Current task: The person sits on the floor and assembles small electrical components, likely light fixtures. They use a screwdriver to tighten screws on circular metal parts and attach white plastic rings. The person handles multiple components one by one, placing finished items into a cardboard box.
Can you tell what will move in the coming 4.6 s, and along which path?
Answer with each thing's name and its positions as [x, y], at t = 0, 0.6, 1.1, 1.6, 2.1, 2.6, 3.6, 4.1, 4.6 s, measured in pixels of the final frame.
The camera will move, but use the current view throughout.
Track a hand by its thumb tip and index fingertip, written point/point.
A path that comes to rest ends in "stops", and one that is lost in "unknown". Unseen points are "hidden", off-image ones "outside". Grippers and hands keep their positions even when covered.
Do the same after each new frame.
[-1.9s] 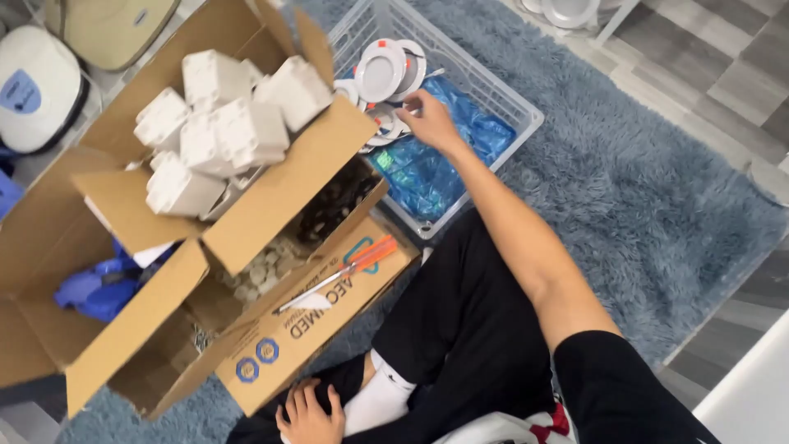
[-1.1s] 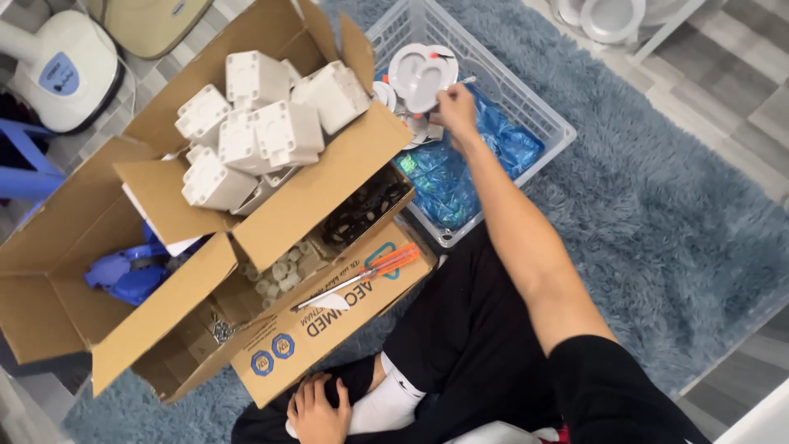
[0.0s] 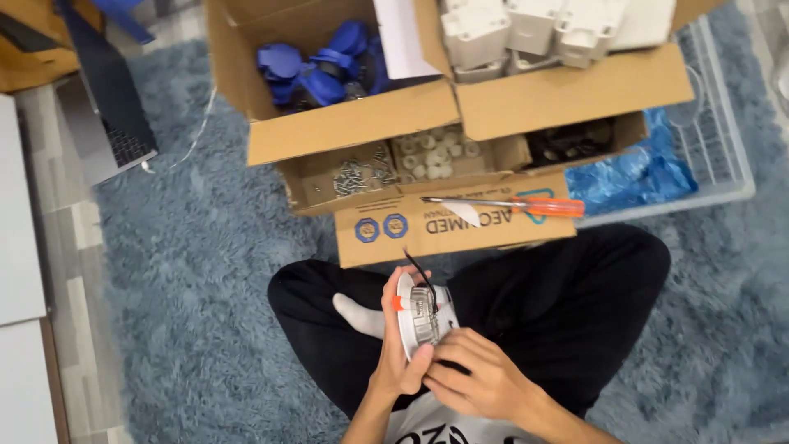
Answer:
grey metal LED downlight housing with orange clips: [423, 317] [435, 306] [441, 301] [477, 254] [490, 264] [465, 280] [461, 240] stops
white plastic downlight trim ring: [406, 317] [423, 306] [428, 294] [395, 265] [375, 242] stops
frosted white diffuser disc: hidden hidden hidden [395, 265] [375, 242] stops
orange-handled screwdriver: [512, 203] [512, 203] [512, 203] [512, 203] [512, 203] [512, 203] [621, 227] [569, 232] [549, 239]
left hand: [428, 345]/[401, 270] [422, 334]/[424, 265] [427, 301]/[439, 250] [346, 250]/[397, 232] [380, 298]/[404, 275] [489, 308]/[453, 243] [474, 266]/[447, 218] stops
right hand: [424, 376]/[427, 371] [437, 325]/[438, 283] [442, 321]/[440, 278] [510, 242]/[476, 226] [521, 235]/[497, 240] [501, 247]/[478, 262] [658, 236]/[716, 207] [608, 240]/[672, 209] [561, 248]/[636, 227]

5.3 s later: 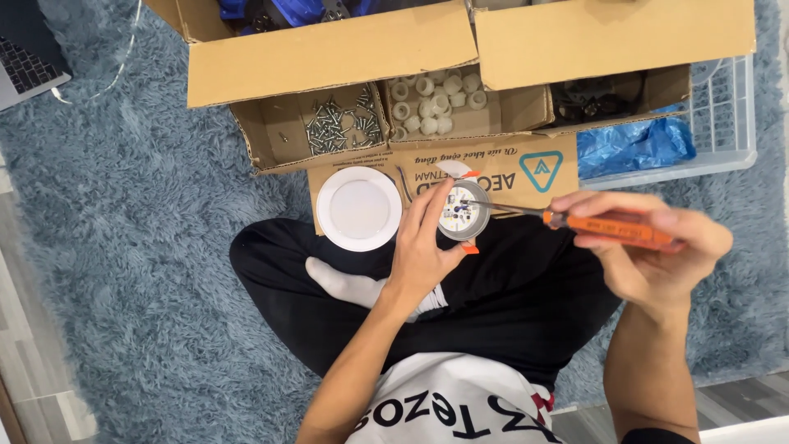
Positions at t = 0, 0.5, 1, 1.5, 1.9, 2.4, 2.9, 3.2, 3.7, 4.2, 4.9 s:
grey metal LED downlight housing with orange clips: [462, 210] [463, 210] [463, 210] [463, 211] [462, 210] [462, 210] [464, 210] [465, 210] [464, 212] [464, 212] [430, 230]
orange-handled screwdriver: [563, 220] [572, 208] [577, 218] [571, 221] [554, 238] [549, 246] [552, 246] [553, 244] [561, 231] [578, 229] [659, 258]
left hand: [465, 233]/[449, 183] [465, 234]/[449, 182] [461, 235]/[450, 182] [465, 235]/[449, 182] [465, 235]/[449, 181] [462, 238]/[449, 181] [463, 239]/[451, 181] [462, 238]/[451, 181] [462, 240]/[450, 182] [464, 240]/[450, 182] [401, 241]/[460, 220]
right hand: [586, 236]/[658, 221] [595, 211]/[713, 200] [603, 235]/[709, 212] [596, 234]/[698, 217] [653, 257]/[577, 229] [560, 262]/[621, 261] [570, 255]/[658, 277] [573, 255]/[662, 267] [583, 245]/[673, 257] [605, 243]/[710, 250] [743, 258]/[784, 237]

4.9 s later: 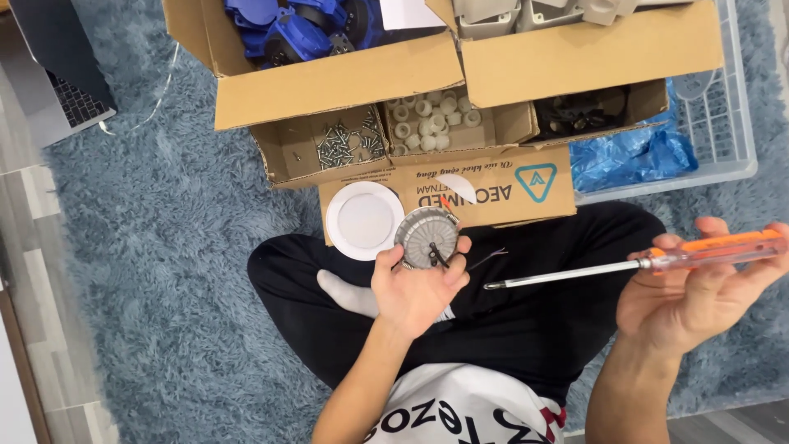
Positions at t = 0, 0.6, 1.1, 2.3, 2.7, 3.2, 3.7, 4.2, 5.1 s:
grey metal LED downlight housing with orange clips: [429, 238] [446, 270] [449, 275] [294, 49] [278, 13] outside stops
white plastic downlight trim ring: [365, 221] [365, 221] [365, 221] [365, 221] [365, 221] [365, 221] [363, 222] [427, 258] [503, 258]
frosted white diffuser disc: [365, 221] [365, 221] [365, 221] [365, 221] [365, 221] [365, 221] [364, 221] [424, 257] [441, 168]
orange-handled screwdriver: [650, 260] [661, 281] [599, 267] [646, 259] [645, 259] [598, 226] [517, 186] [472, 184] [476, 182]
left hand: [401, 247]/[456, 228] [457, 294]/[422, 238] [457, 297]/[434, 244] [302, 104]/outside [264, 5]/outside [314, 185]/[307, 156] [388, 239]/[359, 206] [439, 280]/[422, 230] [410, 175]/[443, 171]
right hand: [727, 256]/[770, 237] [729, 283]/[787, 256] [656, 279]/[743, 262] [676, 226]/[653, 194] [676, 233]/[661, 196] [653, 212]/[653, 207] [573, 181]/[591, 176] [519, 199]/[536, 184] [559, 239]/[495, 239]

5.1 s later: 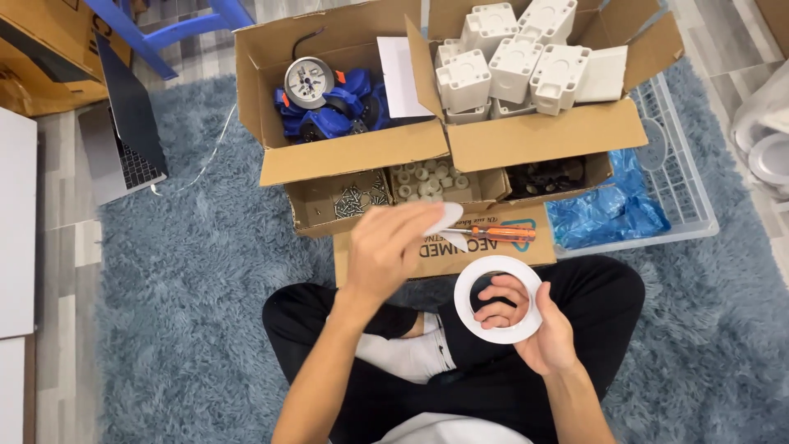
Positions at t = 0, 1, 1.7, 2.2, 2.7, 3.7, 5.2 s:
white plastic downlight trim ring: [499, 300] [474, 291] [460, 298] [449, 294] [470, 254] [521, 44] [521, 44]
frosted white diffuser disc: [441, 218] [428, 193] stops
left hand: [415, 221]/[441, 217] [440, 299]/[459, 287] [423, 299]/[435, 314] [417, 289]/[417, 285] [412, 289]/[398, 267] [379, 324]/[379, 321] [369, 319]/[371, 319]
right hand: [546, 281]/[492, 283] [514, 282]/[475, 268] [501, 296]/[492, 285] [489, 299]/[485, 280] [512, 253]/[506, 254] [728, 110]/[724, 104] [656, 144]/[661, 140]

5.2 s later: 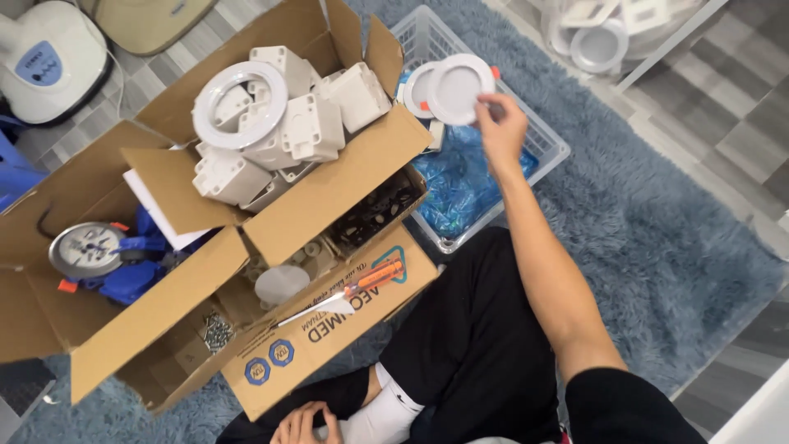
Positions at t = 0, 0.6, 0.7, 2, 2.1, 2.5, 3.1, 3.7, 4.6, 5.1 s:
grey metal LED downlight housing with orange clips: [461, 89] [431, 331] [397, 362] outside outside outside outside [373, 394] [368, 392] [343, 353]
white round downlight cover with diffuser: [461, 89] [424, 337] [391, 369] outside outside outside outside [308, 396] [277, 378] [277, 378]
left hand: [322, 408]/[324, 406] outside/[358, 403] outside/[334, 408] outside outside/[305, 438] outside/[290, 411] outside/[301, 403] [246, 435]/[317, 375] [392, 428]/[330, 384] [368, 361]/[314, 338]
right hand: [477, 104]/[478, 98] [456, 368]/[462, 384] [431, 397]/[436, 412] outside/[345, 429] outside/[334, 427] outside/[305, 422] outside/[317, 424] [374, 373]/[359, 361] [378, 332]/[368, 354] [376, 285]/[368, 270]

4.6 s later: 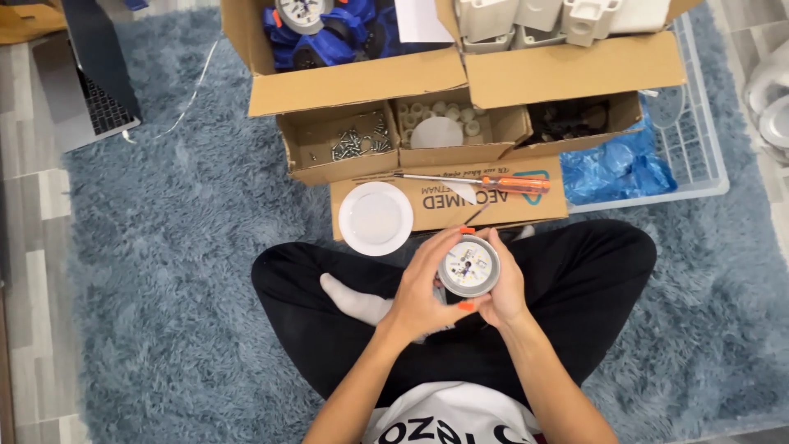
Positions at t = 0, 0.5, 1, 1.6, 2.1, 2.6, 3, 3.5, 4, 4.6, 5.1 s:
orange-handled screwdriver: [481, 181] [481, 177] [588, 197] [566, 220] [559, 219] [557, 220] [554, 221] [532, 222] [524, 223] [552, 209] [547, 205]
grey metal LED downlight housing with orange clips: [469, 265] [463, 223] stops
left hand: [490, 298]/[460, 233] [474, 244]/[452, 194] [471, 245]/[450, 195] [477, 248]/[452, 195] stops
right hand: [492, 227]/[470, 241] [510, 190]/[516, 170] [635, 206]/[682, 194] [621, 229]/[672, 198] [610, 226]/[655, 196] [608, 228]/[655, 198] [597, 230]/[646, 199] [550, 246]/[585, 207] [543, 241]/[575, 210] [580, 218]/[646, 196] [572, 213]/[632, 191]

